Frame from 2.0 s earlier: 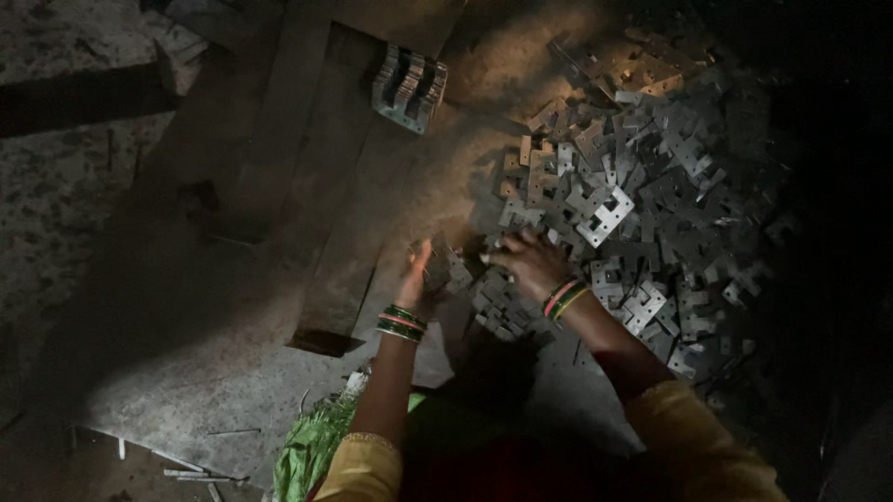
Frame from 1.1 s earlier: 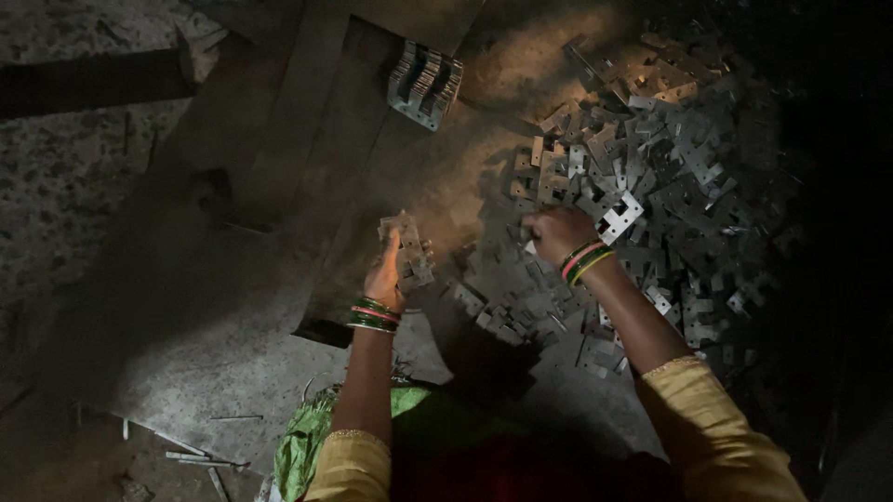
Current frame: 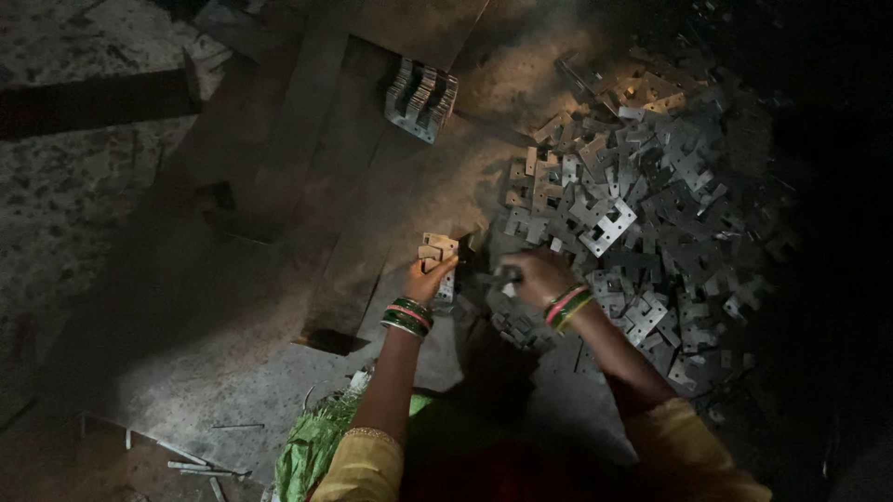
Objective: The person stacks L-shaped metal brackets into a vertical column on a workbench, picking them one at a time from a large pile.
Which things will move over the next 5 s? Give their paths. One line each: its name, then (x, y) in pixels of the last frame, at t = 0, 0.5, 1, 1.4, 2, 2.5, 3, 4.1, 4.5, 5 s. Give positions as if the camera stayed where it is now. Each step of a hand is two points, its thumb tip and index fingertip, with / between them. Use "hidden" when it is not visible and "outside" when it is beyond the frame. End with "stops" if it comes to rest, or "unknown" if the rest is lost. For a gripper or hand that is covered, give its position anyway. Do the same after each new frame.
bunch of notched metal brackets: (440, 262) (434, 251) (419, 256) (440, 274) (489, 277) (514, 293) (505, 277) (497, 276) (499, 272) (505, 270)
shiny notched metal bracket: (607, 227) (607, 227) (607, 227) (607, 227) (607, 227) (628, 231) (611, 241) hidden hidden hidden
left hand: (454, 257)/(447, 258) (446, 250)/(442, 249) (426, 270)/(409, 241) (404, 243)/(433, 247) (492, 265)/(481, 260) (520, 264)/(520, 266) (488, 243)/(512, 252) (460, 250)/(503, 257) (469, 250)/(504, 254) (478, 239)/(518, 243)
right hand: (513, 286)/(500, 273) (492, 257)/(507, 247) (479, 255)/(502, 229) (499, 256)/(506, 241) (618, 229)/(607, 215) (621, 230)/(646, 238) (599, 243)/(615, 227) (562, 260)/(563, 239) (530, 296)/(528, 274) (535, 289)/(542, 262)

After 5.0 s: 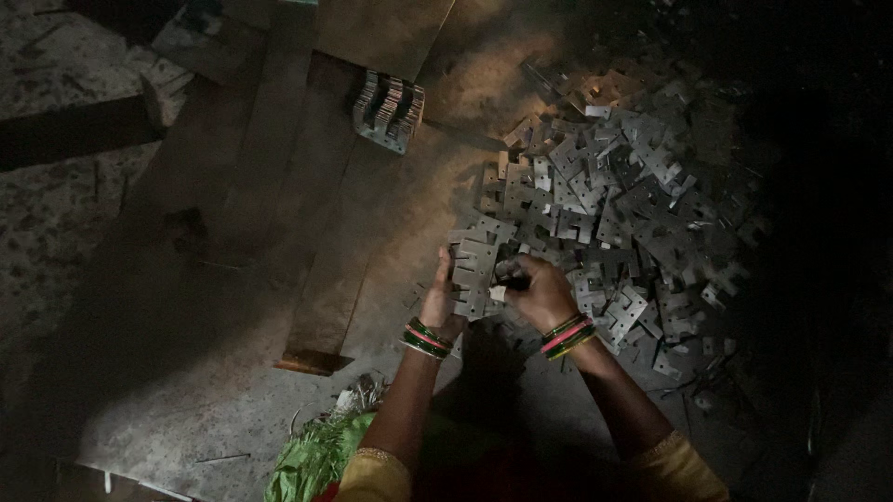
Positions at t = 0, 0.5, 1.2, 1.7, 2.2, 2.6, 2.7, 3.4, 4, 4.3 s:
bunch of notched metal brackets: (470, 275) (495, 248) (493, 257) (492, 264) (462, 276) (441, 281) (440, 282) (453, 291) (460, 291) (452, 292)
left hand: (440, 247)/(481, 247) (462, 228)/(499, 228) (535, 227)/(538, 229) (471, 239)/(491, 237) (429, 232)/(470, 237) (405, 243)/(441, 250) (408, 242)/(443, 254) (430, 249)/(462, 267) (443, 257)/(470, 273) (420, 251)/(461, 263)
right hand: (501, 292)/(506, 264) (523, 282)/(525, 254) (514, 252)/(519, 249) (576, 245)/(582, 245) (554, 231)/(551, 200) (517, 244)/(508, 216) (521, 249)/(510, 223) (532, 226)/(552, 233) (507, 212)/(529, 200) (516, 249)/(508, 222)

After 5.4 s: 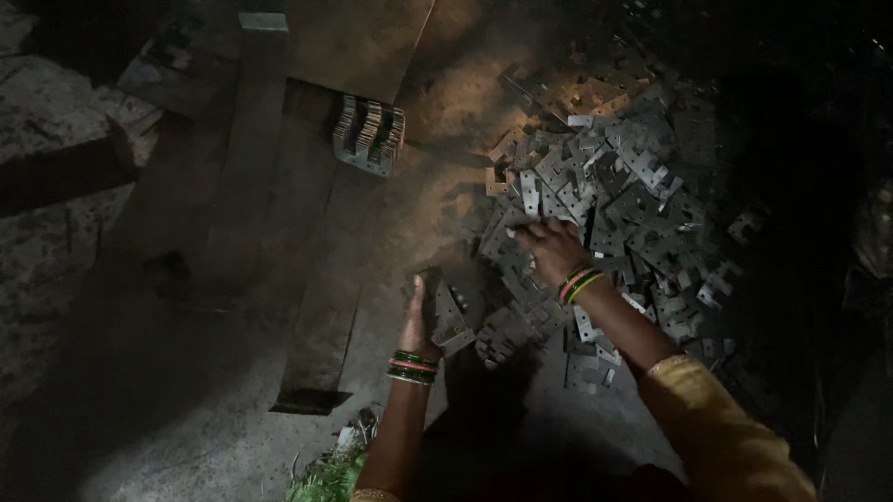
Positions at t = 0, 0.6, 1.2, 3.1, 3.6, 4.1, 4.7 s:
bunch of notched metal brackets: (446, 310) (451, 303) (449, 311) (431, 333) (432, 313) (399, 305) (410, 289)
left hand: (417, 277)/(443, 274) (435, 286)/(449, 282) (417, 284)/(451, 287) (442, 331)/(448, 330) (432, 318)/(433, 294) (340, 269)/(382, 256) (391, 270)/(384, 248)
right hand: (546, 249)/(517, 230) (527, 232)/(494, 220) (527, 261)/(511, 251) (499, 211)/(496, 206) (442, 325)/(428, 262) (417, 313)/(425, 258) (418, 305)/(430, 241)

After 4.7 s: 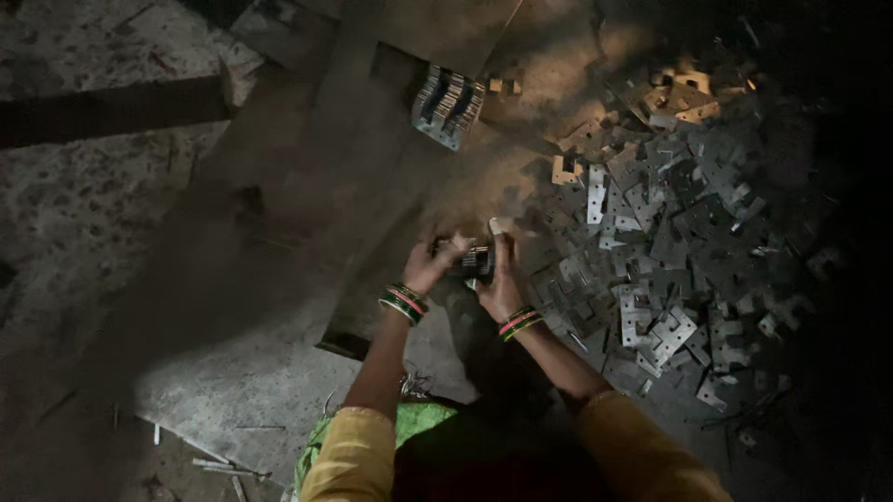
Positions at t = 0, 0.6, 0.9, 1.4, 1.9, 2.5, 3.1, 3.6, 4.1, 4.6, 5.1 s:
bunch of notched metal brackets: (474, 261) (471, 239) (441, 134) (447, 152) (447, 152) (447, 152) (447, 152) (447, 152) hidden hidden hidden
small bunch of notched metal brackets: hidden hidden hidden hidden (533, 337) (529, 283) (553, 303) (565, 309) (423, 173) (472, 177) (449, 175)
left hand: (456, 241)/(450, 221) (451, 247)/(455, 220) (420, 159)/(439, 129) (478, 267)/(487, 249) (474, 304)/(478, 271) (493, 265)/(507, 258) (513, 268)/(515, 258) (522, 315)/(528, 307) (390, 189)/(397, 160) (519, 225)/(536, 193) (507, 262)/(511, 231)
right hand: (474, 281)/(498, 220) (545, 315)/(567, 272) (576, 322)/(585, 291) (560, 380)/(565, 345) (518, 402)/(525, 355) (533, 310)/(552, 272) (547, 319)/(586, 286) (551, 324)/(575, 293) (809, 337)/(854, 348) (857, 435)/(874, 454) (773, 278)/(773, 290)

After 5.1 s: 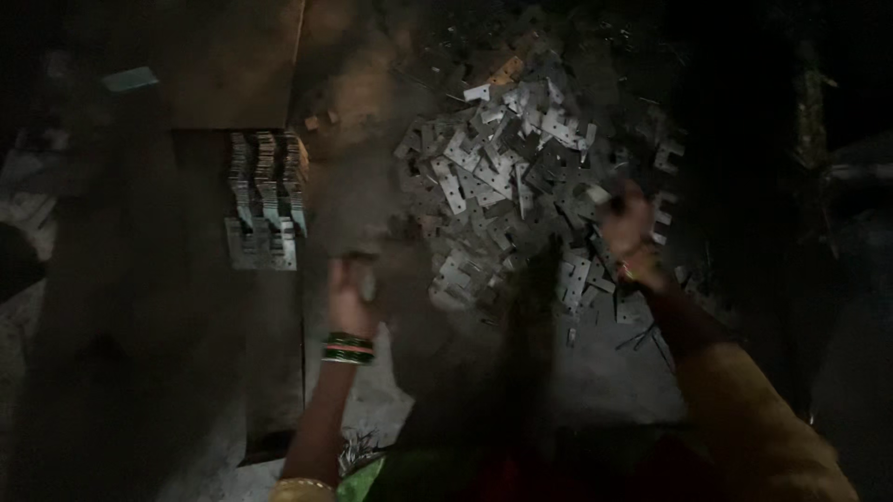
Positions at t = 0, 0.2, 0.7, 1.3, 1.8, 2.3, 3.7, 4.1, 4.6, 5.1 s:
few notched metal brackets: hidden hidden hidden hidden hidden hidden hidden hidden (319, 359) (369, 316)
thin hooked metal rod: (603, 174) (550, 135) (577, 291) (570, 242) (657, 209) hidden hidden (634, 203) stops
left hand: (374, 289)/(362, 260) (396, 312)/(393, 290) (441, 317)/(436, 299) (570, 433)/(543, 421) (569, 420)/(547, 408) (558, 420)/(542, 406) (301, 384)/(298, 366) (307, 368)/(312, 357) (309, 341)/(302, 339) (326, 309)/(321, 305)
right hand: (599, 193)/(606, 203) (554, 187)/(560, 200) (580, 271)/(574, 248) (571, 280)/(574, 268) (658, 243)/(653, 217) (598, 288)/(600, 272) (392, 366)/(369, 357) (408, 345)/(384, 334) (415, 365)/(389, 338) (455, 318)/(451, 299)

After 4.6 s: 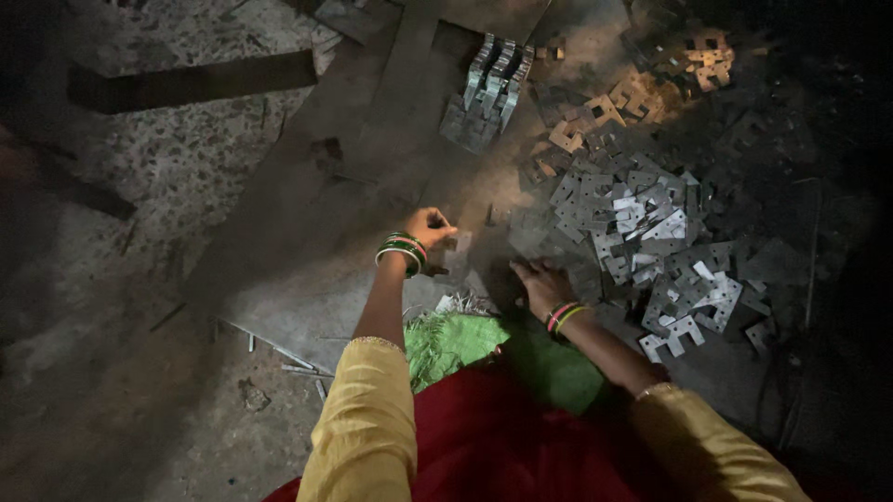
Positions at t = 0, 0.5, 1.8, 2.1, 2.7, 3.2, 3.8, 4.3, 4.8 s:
few notched metal brackets: (455, 251) (522, 229) (593, 228) (585, 212) (534, 212) (509, 211) (542, 242) (564, 274) (586, 267)
left hand: (456, 232)/(450, 229) (495, 206)/(489, 203) (580, 224)/(578, 216) (572, 221)/(570, 215) (531, 212)/(529, 211) (516, 210)/(514, 206) (548, 233)/(545, 226) (575, 273)/(562, 259) (581, 243)/(580, 248)
right hand: (525, 296)/(515, 264) (582, 272)/(584, 257) (604, 219)/(622, 210) (619, 221)/(616, 209) (665, 232)/(658, 221) outside (737, 285)/(716, 268) (675, 276)/(652, 265) (677, 246)/(671, 230)

